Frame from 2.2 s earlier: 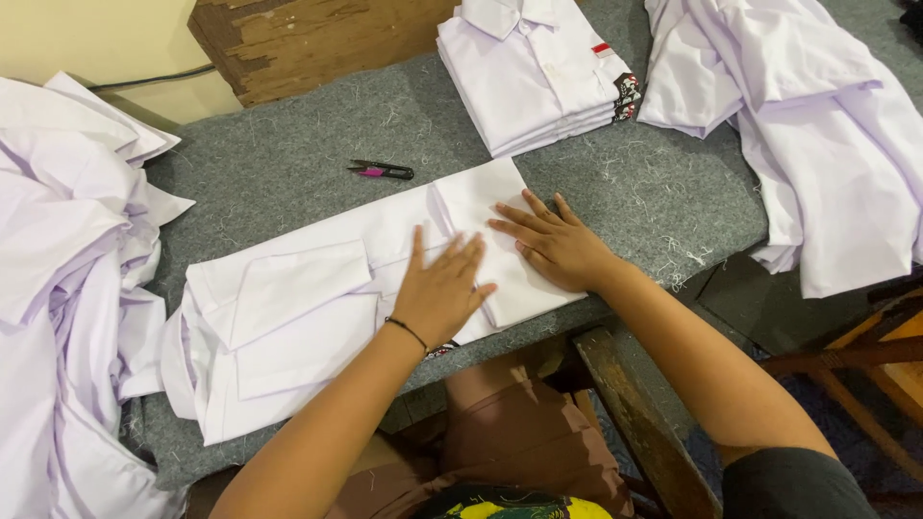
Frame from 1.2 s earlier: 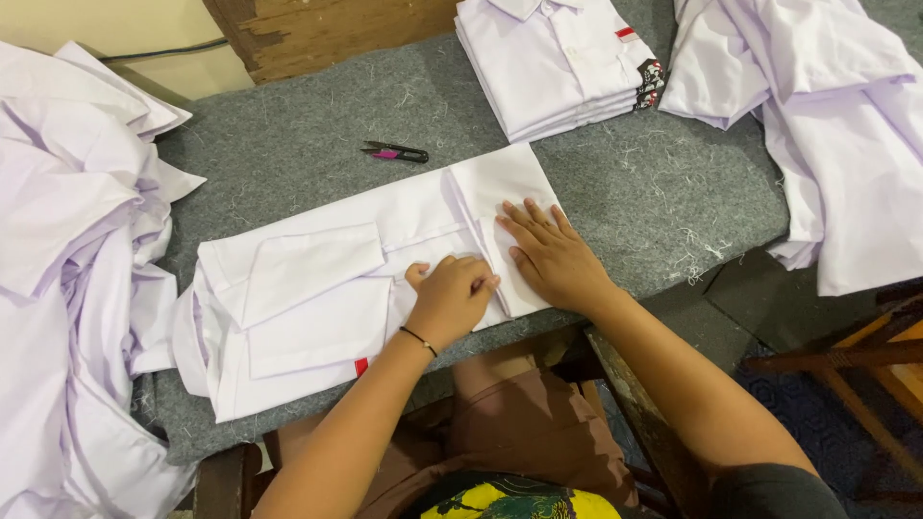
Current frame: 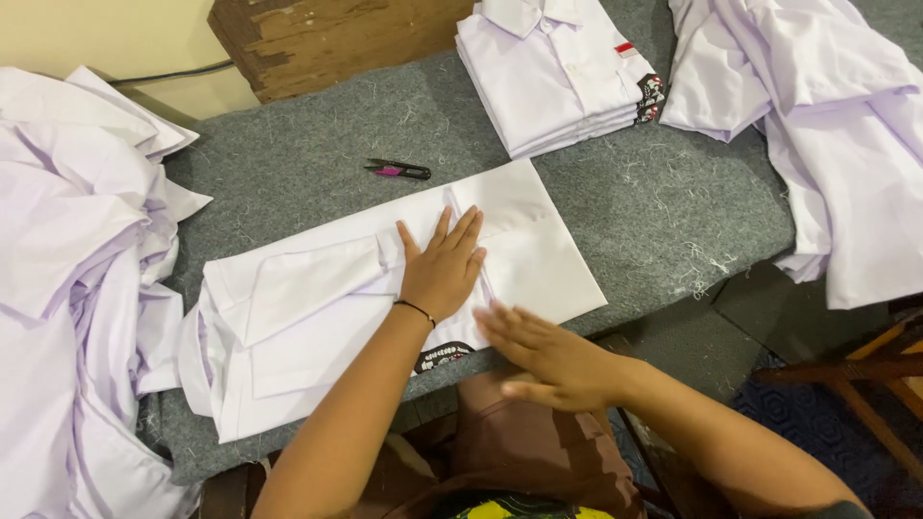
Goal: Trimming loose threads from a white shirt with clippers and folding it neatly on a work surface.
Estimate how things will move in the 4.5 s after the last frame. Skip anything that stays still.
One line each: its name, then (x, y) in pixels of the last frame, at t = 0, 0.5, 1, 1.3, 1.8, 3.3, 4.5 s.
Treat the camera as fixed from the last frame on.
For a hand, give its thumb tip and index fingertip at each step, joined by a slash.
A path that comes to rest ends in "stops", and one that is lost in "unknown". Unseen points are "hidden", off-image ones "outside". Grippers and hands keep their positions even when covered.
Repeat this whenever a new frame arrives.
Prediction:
right hand: (499, 382)/(477, 334) (488, 234)/(485, 196) (474, 225)/(477, 191) (466, 211)/(466, 179) (453, 228)/(454, 196) (488, 362)/(485, 292) (531, 321)/(510, 283)

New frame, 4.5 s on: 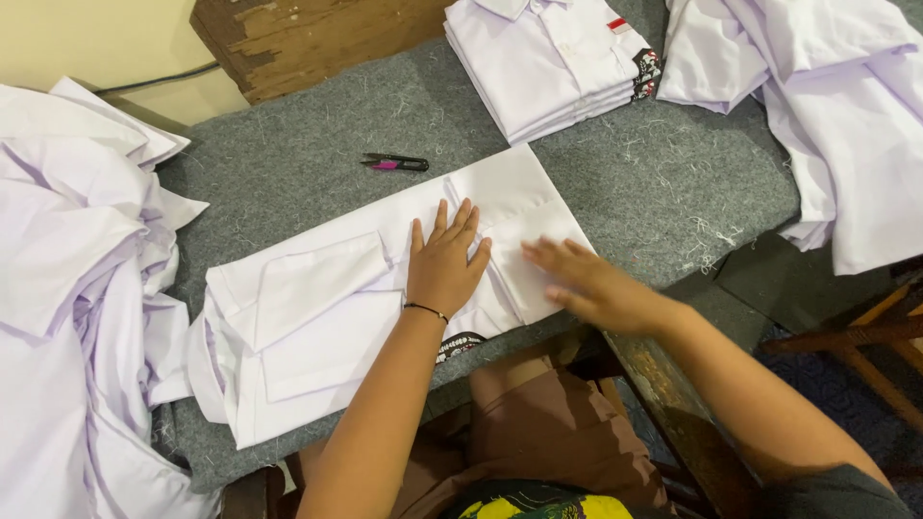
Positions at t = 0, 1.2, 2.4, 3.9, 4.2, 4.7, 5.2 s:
white collared shirt with red patch: (395, 294) (395, 294) (399, 290) (343, 307) (333, 296) (294, 323) (292, 329)
left hand: (488, 242)/(475, 211) (416, 187)/(398, 164) (498, 269)/(504, 242) (372, 272)/(366, 241) (293, 289)/(289, 255) (223, 344)/(222, 313) (213, 354)/(206, 320)
right hand: (545, 307)/(521, 270) (489, 282)/(490, 229) (556, 232)/(571, 218) (438, 350)/(424, 304) (417, 359)/(423, 275) (352, 379)/(332, 333) (371, 367)/(333, 352)

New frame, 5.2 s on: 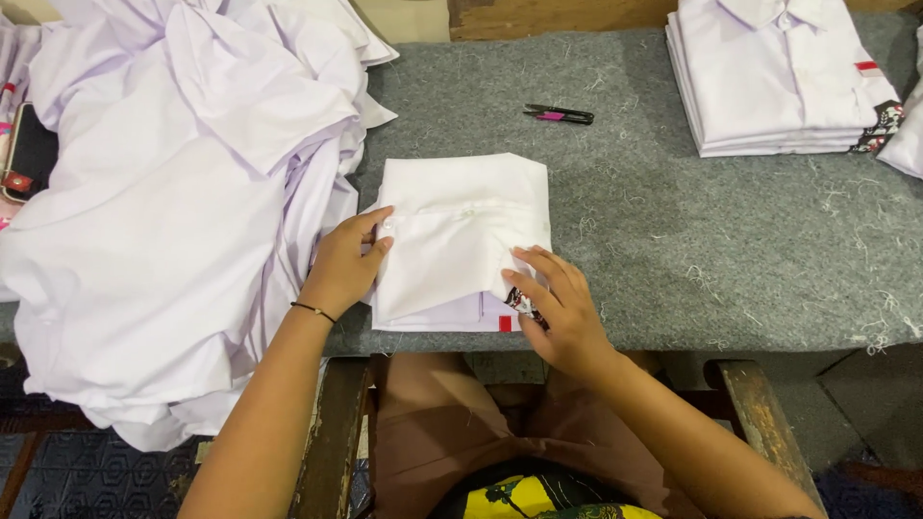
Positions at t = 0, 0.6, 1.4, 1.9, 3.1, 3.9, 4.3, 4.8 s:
white collared shirt with red patch: (459, 245) (466, 245) (466, 247) (514, 237) stops
left hand: (388, 240)/(388, 210) (389, 249)/(394, 219) (393, 301)/(359, 276) (448, 303)/(436, 272) (499, 250)/(479, 207) (496, 250)/(476, 207) (495, 251)/(475, 206) (492, 254)/(471, 214)
right hand: (521, 305)/(503, 276) (556, 312)/(535, 302) (542, 249)/(557, 222) (597, 246)/(597, 212) (504, 223)/(485, 194) (572, 165)/(567, 134) (549, 200)/(526, 176) (463, 205)/(433, 201)

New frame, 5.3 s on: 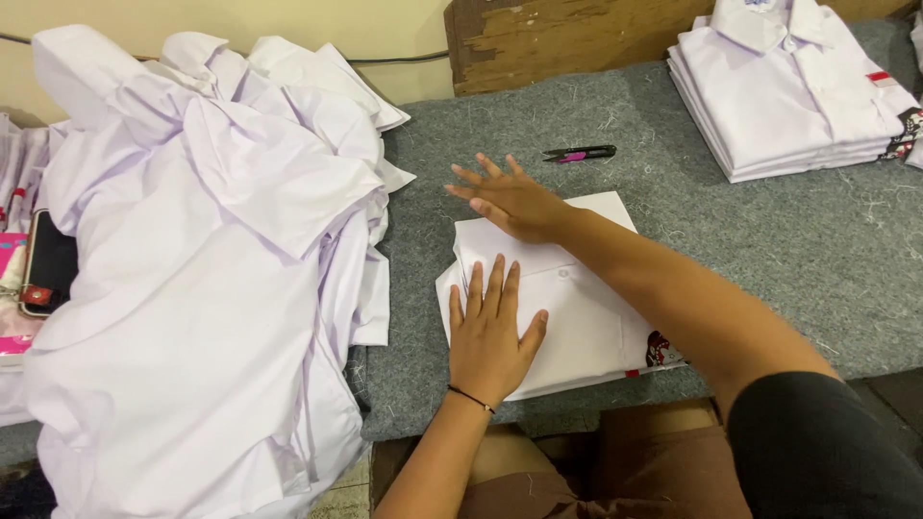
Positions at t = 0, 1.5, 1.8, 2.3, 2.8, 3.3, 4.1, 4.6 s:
left hand: (545, 311)/(513, 266) (501, 295)/(512, 266) (529, 304)/(513, 267) (532, 303)/(515, 264) (543, 312)/(537, 265) (569, 331)/(549, 280) (564, 336)/(546, 284) (460, 319)/(413, 277)
right hand: (473, 207)/(449, 199) (570, 435)/(550, 401) (596, 368)/(602, 305) (664, 354)/(662, 304) (651, 331)/(654, 283) (628, 315)/(632, 269) (622, 232)/(631, 204) (520, 412)/(505, 336)

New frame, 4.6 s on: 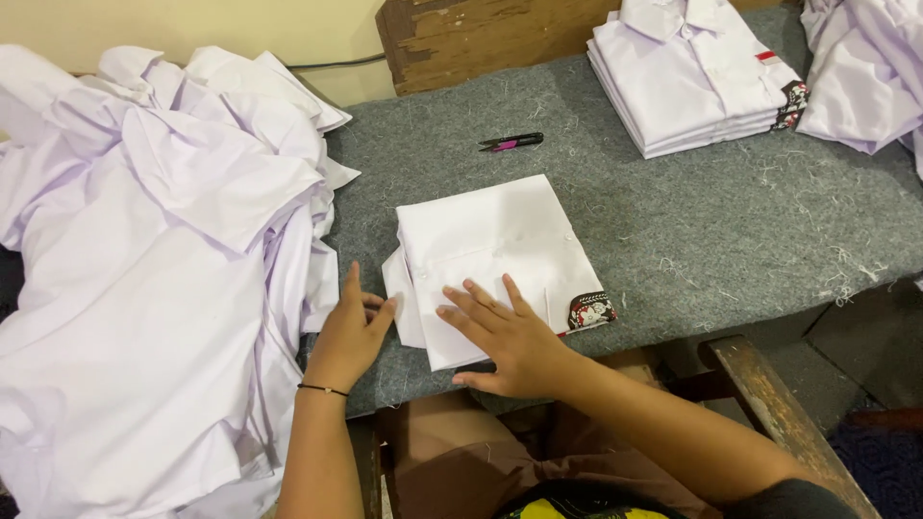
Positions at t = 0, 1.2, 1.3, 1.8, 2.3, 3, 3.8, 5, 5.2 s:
white collared shirt with red patch: (496, 271) (498, 251) (502, 254) (506, 272) (507, 278) (504, 285) stops
left hand: (396, 300)/(353, 266) (394, 272)/(354, 221) (393, 261)/(361, 219) (426, 226)/(407, 205) (429, 224)/(425, 207) (418, 201)/(414, 217) (412, 209)/(410, 213) (410, 216)/(406, 211) (460, 222)/(464, 216)
right hand: (456, 380)/(438, 312) (572, 205)/(563, 208) (573, 194)/(563, 201) (549, 191)/(557, 180) (546, 191)/(544, 178) (546, 182)/(554, 190) stops

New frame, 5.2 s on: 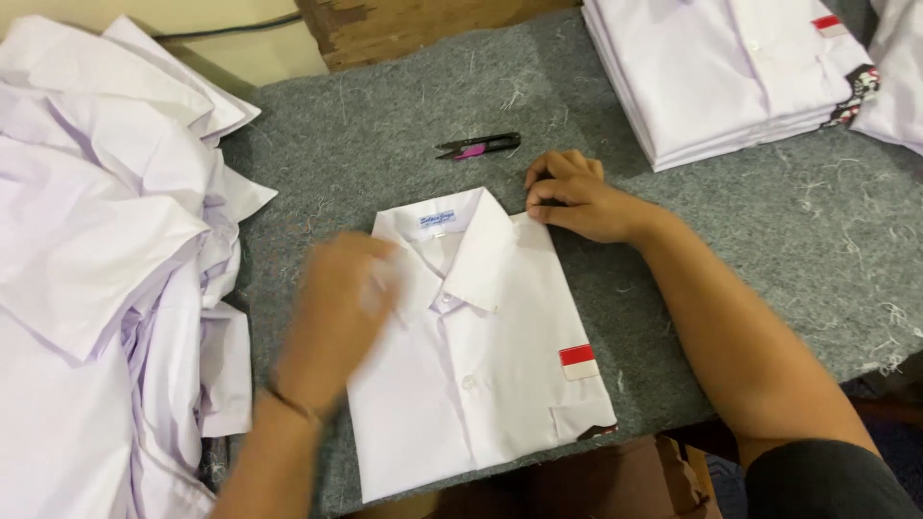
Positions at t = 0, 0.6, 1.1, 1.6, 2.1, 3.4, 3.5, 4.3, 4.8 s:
left hand: (401, 287)/(407, 275) (632, 454)/(622, 361) (582, 430)/(562, 344) (524, 383)/(480, 313) (518, 378)/(480, 312) (507, 393)/(473, 315) (507, 396)/(472, 316) (503, 460)/(453, 334) (500, 489)/(453, 333)
right hand: (529, 214)/(535, 220) (534, 204)/(539, 219) (522, 220)/(500, 199) (473, 262)/(442, 230) (444, 244)/(429, 202) (520, 338)/(490, 292) (563, 297)/(546, 250) (530, 401)/(506, 345) outside

